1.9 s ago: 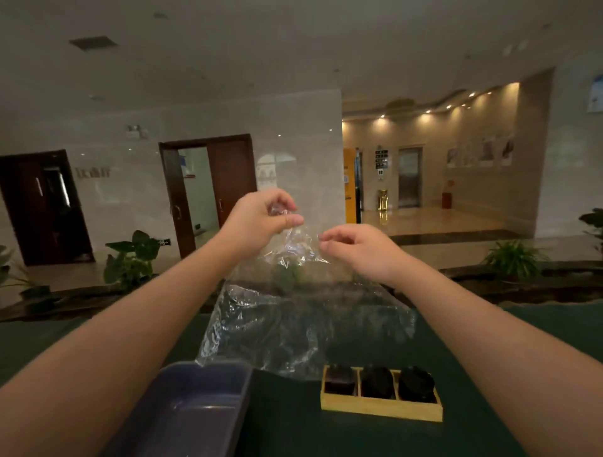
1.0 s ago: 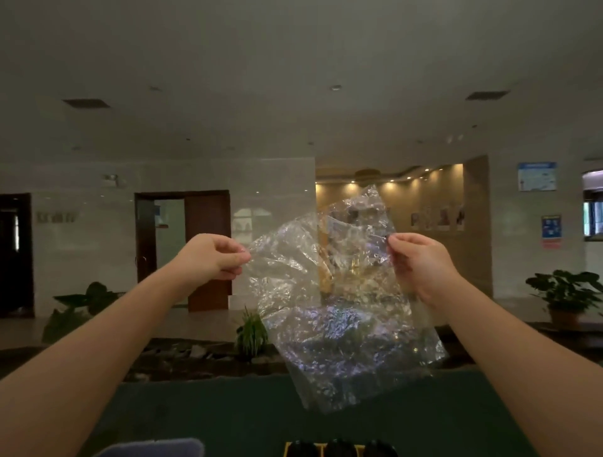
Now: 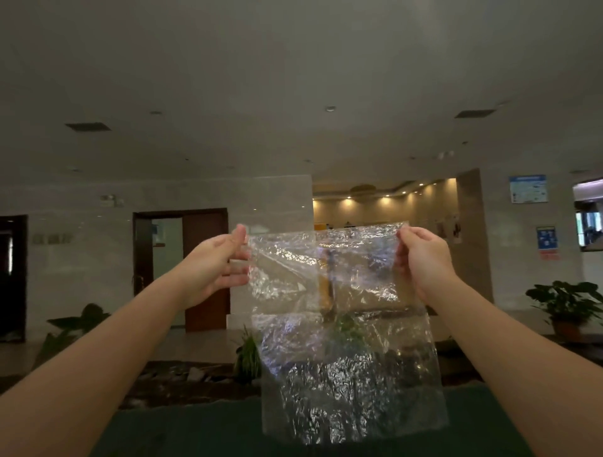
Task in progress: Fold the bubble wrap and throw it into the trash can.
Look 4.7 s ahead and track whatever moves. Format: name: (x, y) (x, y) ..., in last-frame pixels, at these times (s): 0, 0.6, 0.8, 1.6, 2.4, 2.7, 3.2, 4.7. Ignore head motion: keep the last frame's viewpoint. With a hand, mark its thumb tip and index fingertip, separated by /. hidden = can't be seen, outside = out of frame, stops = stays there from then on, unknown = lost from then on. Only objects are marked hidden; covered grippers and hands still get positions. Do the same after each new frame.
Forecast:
clear plastic bubble wrap: (341, 332) (320, 352) (310, 373) (354, 366) (335, 338) (324, 335) (328, 352) (340, 349)
left hand: (248, 232)/(253, 245) (258, 265)/(262, 264) (287, 268)/(290, 271) (263, 292)/(267, 297) (264, 294)/(266, 299) (255, 280)/(263, 294) (271, 319)/(274, 297) (251, 319)/(259, 317)
right hand: (402, 230)/(392, 237) (388, 229)/(402, 218) (314, 244)/(318, 231) (417, 260)/(414, 268) (425, 255)/(403, 271) (396, 317)/(387, 326) (390, 314)/(380, 314) (408, 305)/(403, 299)

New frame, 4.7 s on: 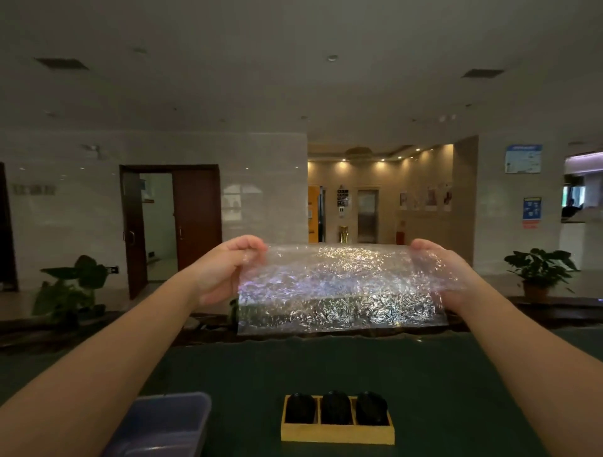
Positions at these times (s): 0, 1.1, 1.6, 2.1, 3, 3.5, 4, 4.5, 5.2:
clear plastic bubble wrap: (343, 287) (327, 282) (324, 290) (322, 272) (343, 273) (348, 300) (341, 281) (335, 273) (333, 270)
left hand: (260, 258)/(268, 255) (264, 278)/(267, 270) (314, 279)/(314, 279) (307, 261)/(309, 260) (293, 269)/(303, 254) (288, 261)/(303, 265) (310, 281)/(313, 272) (308, 280)/(311, 268) (300, 279)/(307, 278)
right hand: (408, 251)/(403, 245) (396, 256)/(385, 237) (374, 219)/(361, 207) (348, 257)/(338, 262) (360, 265)/(351, 253) (365, 267)/(366, 260) (384, 239)/(371, 232) (356, 280)/(360, 275) (360, 278)/(371, 277)

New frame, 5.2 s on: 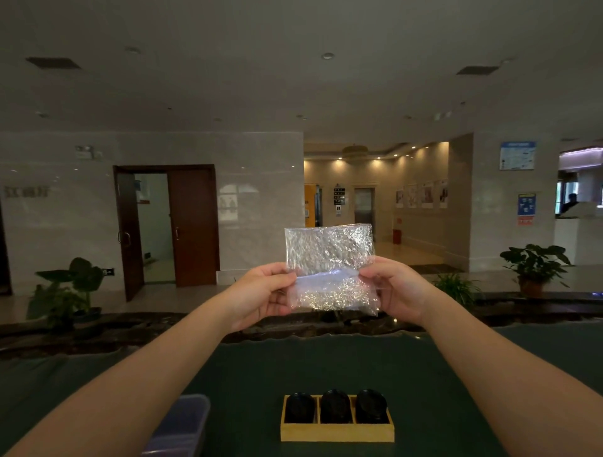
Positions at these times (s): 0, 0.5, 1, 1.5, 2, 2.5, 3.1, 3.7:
clear plastic bubble wrap: (331, 269) (341, 277) (351, 279) (470, 325) outside outside outside outside
left hand: (298, 278)/(305, 277) (295, 275)/(303, 274) (319, 290)/(320, 277) (437, 327)/(433, 311) (580, 408)/(570, 375) outside outside outside
right hand: (358, 276)/(370, 275) (363, 266)/(355, 258) (375, 278)/(369, 255) (503, 329)/(495, 324) outside outside outside outside

